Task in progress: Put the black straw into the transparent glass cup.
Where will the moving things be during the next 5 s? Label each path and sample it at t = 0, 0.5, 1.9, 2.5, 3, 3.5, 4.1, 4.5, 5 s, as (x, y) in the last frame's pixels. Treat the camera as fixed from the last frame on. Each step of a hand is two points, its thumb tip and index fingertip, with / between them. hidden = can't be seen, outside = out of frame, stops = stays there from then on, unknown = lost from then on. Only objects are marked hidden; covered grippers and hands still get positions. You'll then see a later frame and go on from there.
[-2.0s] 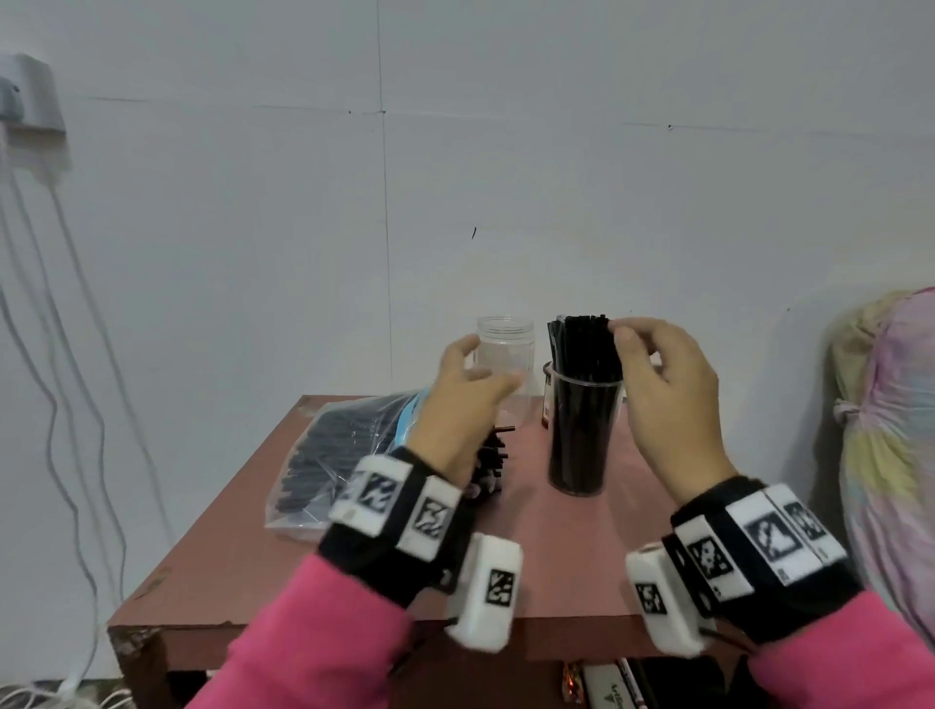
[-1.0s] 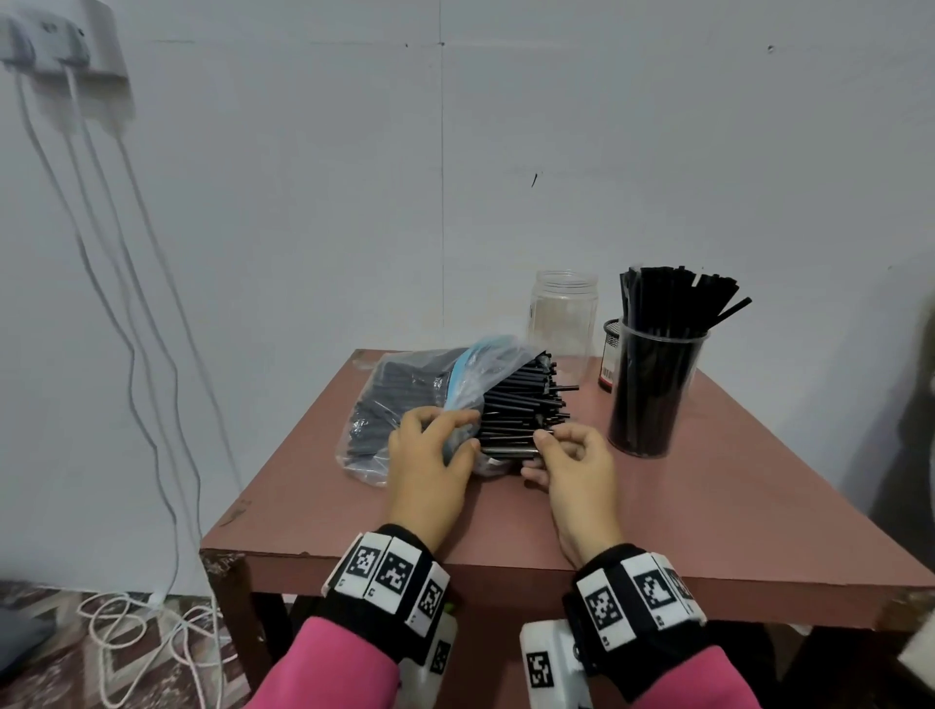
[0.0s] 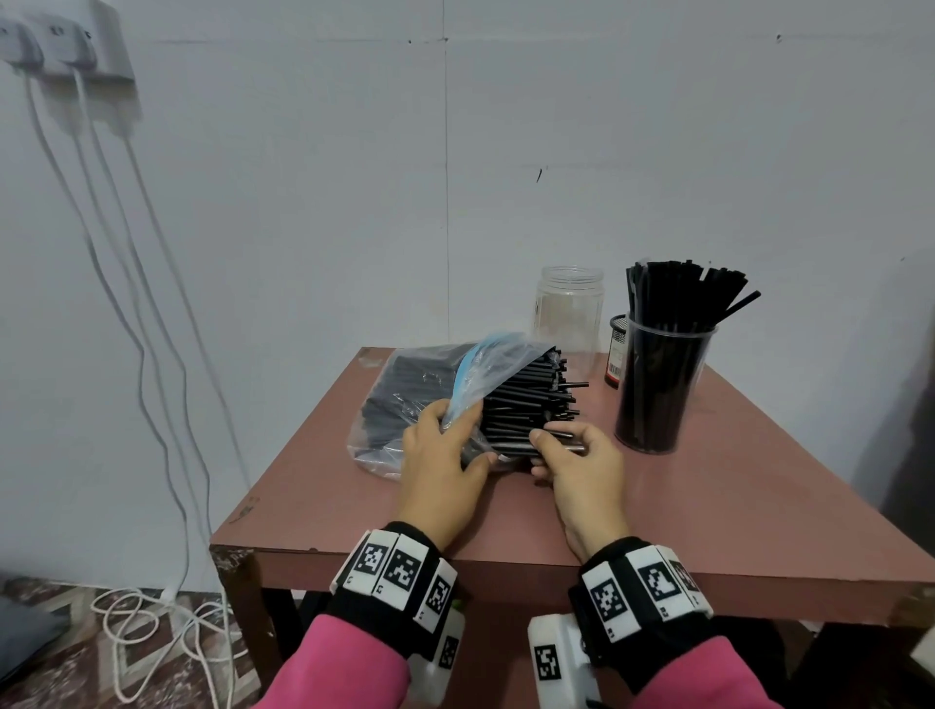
bunch of black straws: (538, 446) (549, 441) (556, 430) (580, 428) (653, 404) (696, 362) (649, 351) (643, 348) (680, 344)
left hand: (490, 452)/(485, 394) (487, 446)/(474, 390) (484, 443)/(470, 388) (486, 446)/(473, 390) (486, 447)/(477, 390) (522, 390)/(517, 360) (485, 339)/(524, 356) (499, 331)/(527, 355) (468, 329)/(522, 354)
right hand: (532, 428)/(540, 426) (584, 426)/(590, 426) (552, 412)/(555, 421) (572, 405)/(568, 424) (652, 379)/(642, 402) (684, 336)/(677, 360) (642, 328)/(631, 335) (637, 331)/(622, 333) (684, 322)/(669, 331)

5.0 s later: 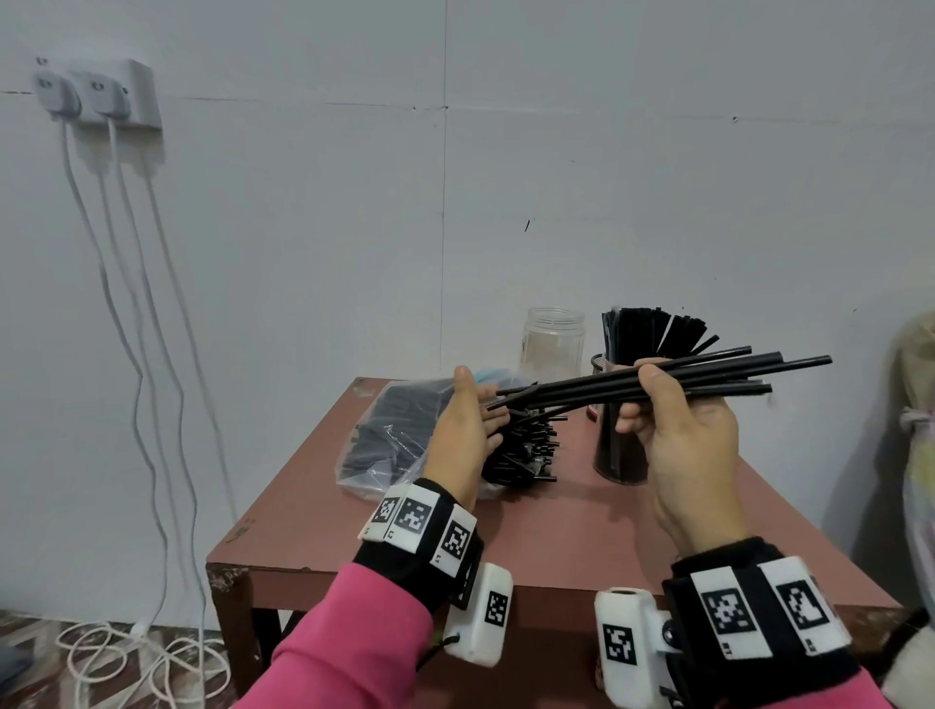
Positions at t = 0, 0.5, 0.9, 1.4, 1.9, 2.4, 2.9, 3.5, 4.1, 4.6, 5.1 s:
bunch of black straws: (643, 383) (676, 374) (649, 391) (638, 401) (651, 398) (726, 374) (854, 249) (690, 308) (684, 309) (661, 365) hidden
left hand: (458, 365)/(507, 388) (447, 365)/(492, 379) (450, 354)/(514, 399) (516, 388)/(526, 417) (529, 386)/(561, 429) (588, 393)/(603, 414) (625, 372)/(591, 348) (695, 368)/(629, 339) (685, 371)/(616, 338) (689, 367)/(601, 336) (690, 369)/(584, 338)
right hand: (646, 364)/(633, 371) (699, 351)/(690, 355) (661, 369)/(652, 370) (638, 374)/(668, 352) (625, 380)/(604, 397) (693, 347)/(672, 377) (801, 242)/(795, 262) (663, 311)/(669, 325) (686, 243)/(706, 197) (644, 305)/(630, 325) (662, 288)/(657, 282)

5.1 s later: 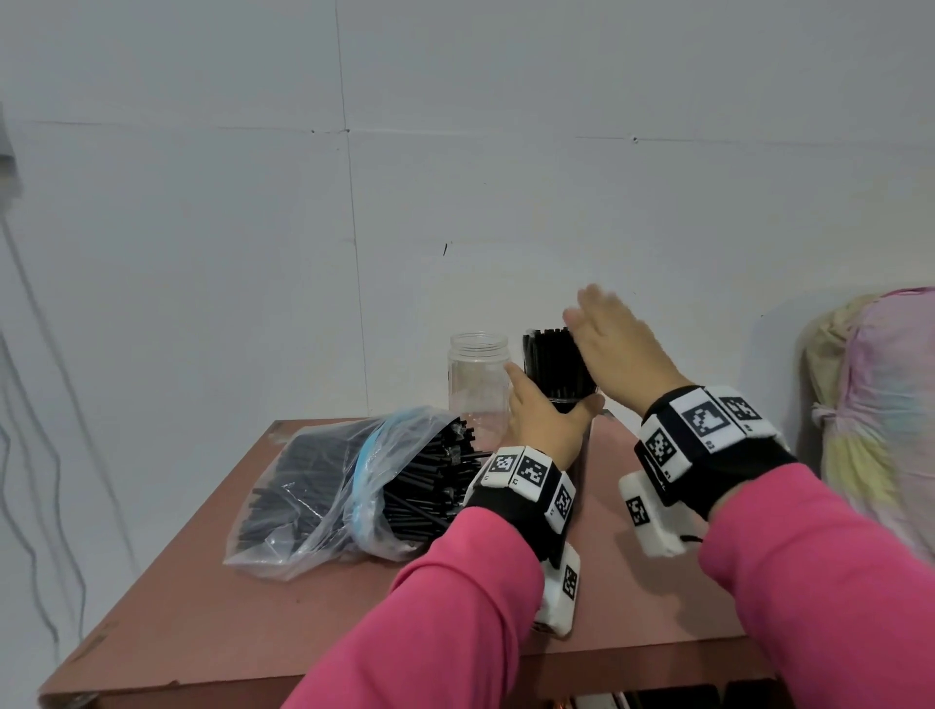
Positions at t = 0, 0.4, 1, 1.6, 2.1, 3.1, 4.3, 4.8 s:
clear plastic bag of black straws: (355, 490) (355, 490) (354, 477) (350, 479) (344, 469) (339, 494) stops
left hand: (608, 393)/(504, 366) (436, 365)/(397, 326) (392, 498)/(392, 443) (373, 478)/(379, 415) (376, 471)/(357, 396) (396, 528)/(365, 454) (396, 527)/(365, 452) (394, 525)/(358, 449)
right hand: (570, 313)/(568, 305) (597, 331)/(571, 330) (408, 487)/(427, 439) (474, 498)/(471, 471) (447, 484)/(432, 466) (442, 485)/(434, 474) (411, 492)/(423, 462) (429, 516)/(453, 480)

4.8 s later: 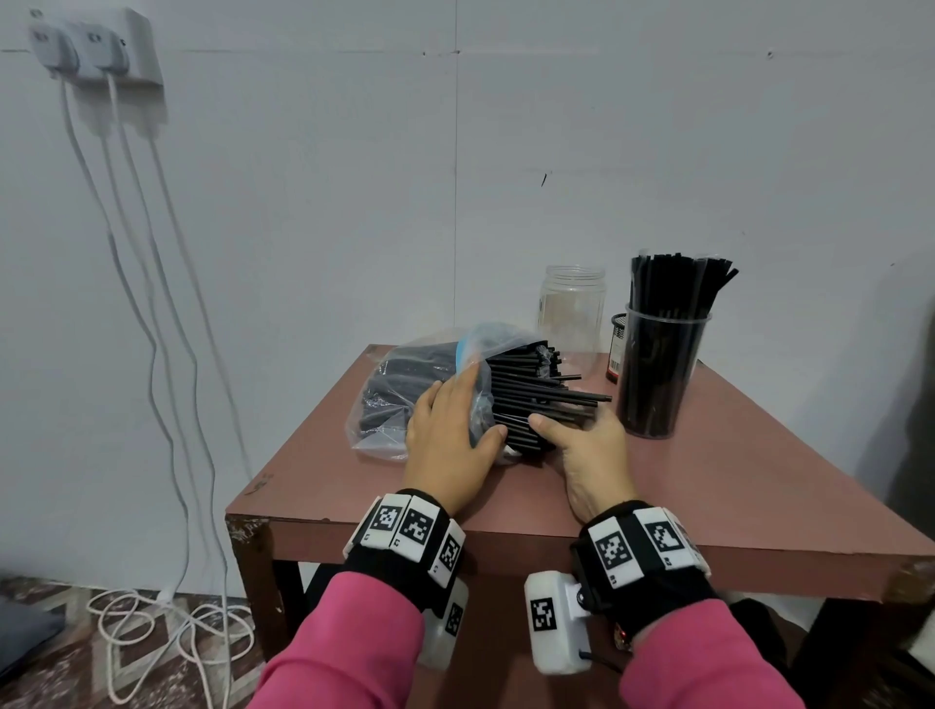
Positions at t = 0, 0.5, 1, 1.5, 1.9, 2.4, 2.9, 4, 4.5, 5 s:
bunch of black straws: (548, 398) (565, 389) (583, 389) (653, 377) (721, 342) (698, 315) (660, 306) (762, 200) (705, 246) (677, 287)
left hand: (500, 423)/(470, 353) (505, 427)/(480, 354) (505, 428)/(482, 356) (512, 423)/(490, 353) (493, 373)/(486, 330) (486, 326)/(527, 343) (592, 386)/(601, 385) (695, 340)/(644, 300) stops
right hand: (532, 420)/(555, 391) (568, 379)/(571, 375) (573, 372)/(569, 376) (669, 358)/(670, 373) (724, 320)/(710, 326) (707, 282)/(686, 291) (623, 305)/(613, 312) (737, 188)/(735, 205) (666, 266)/(711, 257) (673, 217)/(655, 238)

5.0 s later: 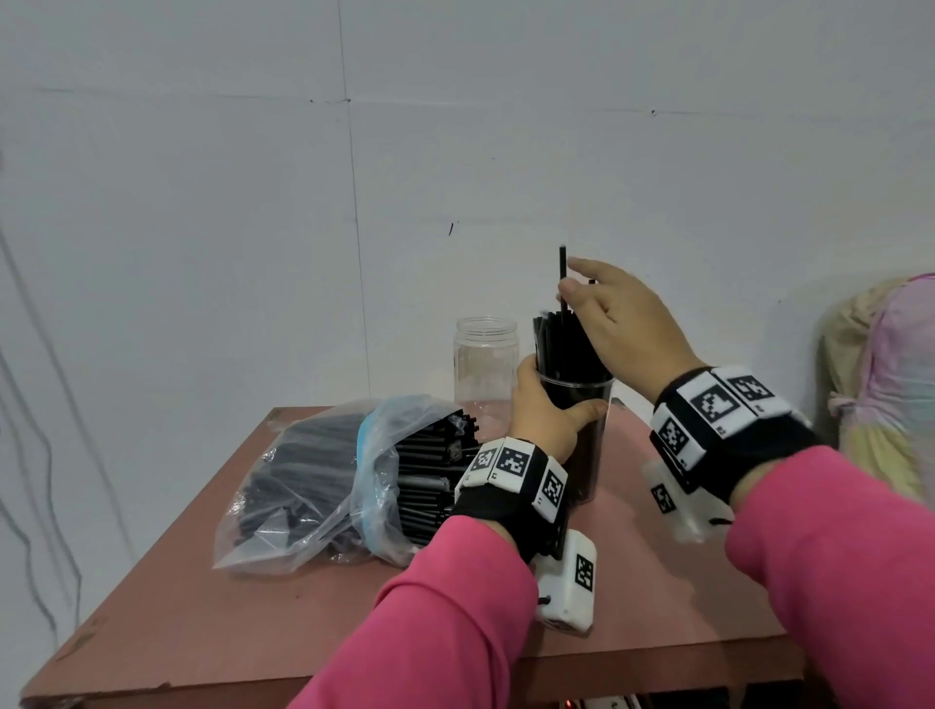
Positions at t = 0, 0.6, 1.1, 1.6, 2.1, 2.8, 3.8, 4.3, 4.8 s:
bunch of black straws: hidden hidden hidden hidden hidden (447, 519) (457, 517) (470, 508) (485, 510)
left hand: (600, 401)/(548, 356) (604, 403)/(554, 359) (567, 391)/(489, 345) (391, 492)/(398, 477) (396, 532)/(407, 502) (412, 536)/(400, 476) (406, 524)/(403, 485) stops
right hand: (566, 282)/(554, 298) (568, 319)/(554, 310) (588, 324)/(584, 293) (440, 512)/(455, 502) (433, 522)/(437, 511) (462, 505)/(461, 499) (478, 490)/(485, 489) (485, 471)/(498, 483) (494, 474)/(480, 485)

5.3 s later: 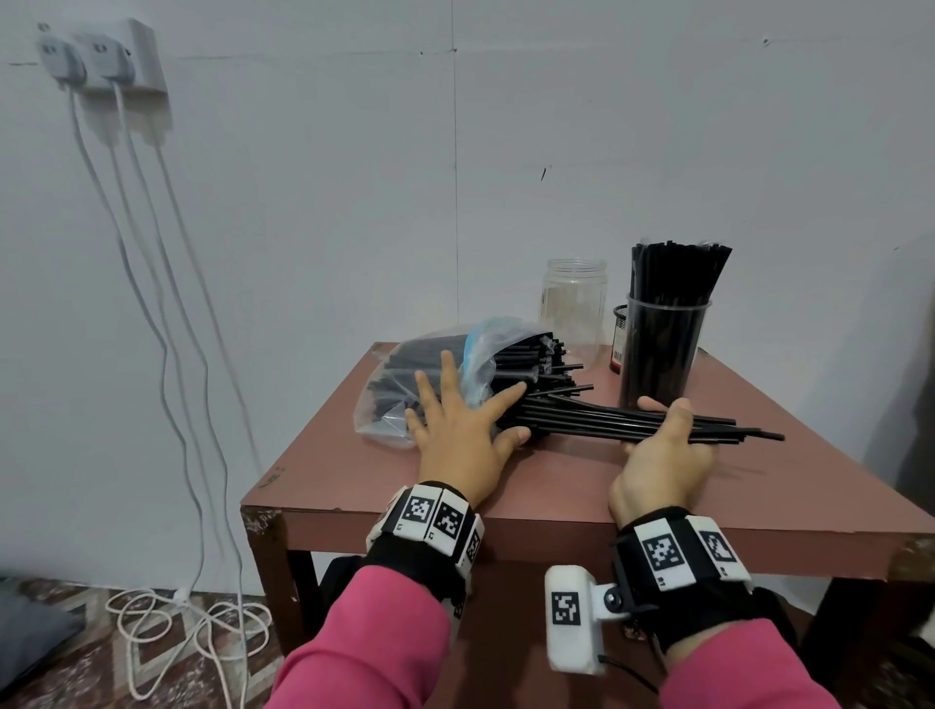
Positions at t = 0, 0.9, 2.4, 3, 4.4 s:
bunch of black straws: (636, 424) (689, 321) (759, 182) (698, 248) (687, 269)
left hand: (527, 426)/(523, 382) (481, 340)/(496, 325) (726, 330)/(619, 281) (699, 334)/(645, 293) (700, 333)/(640, 290)
right hand: (684, 402)/(677, 406) (725, 257)/(705, 266) (708, 198)/(712, 212) (650, 271)/(682, 257) (695, 190)/(675, 175)

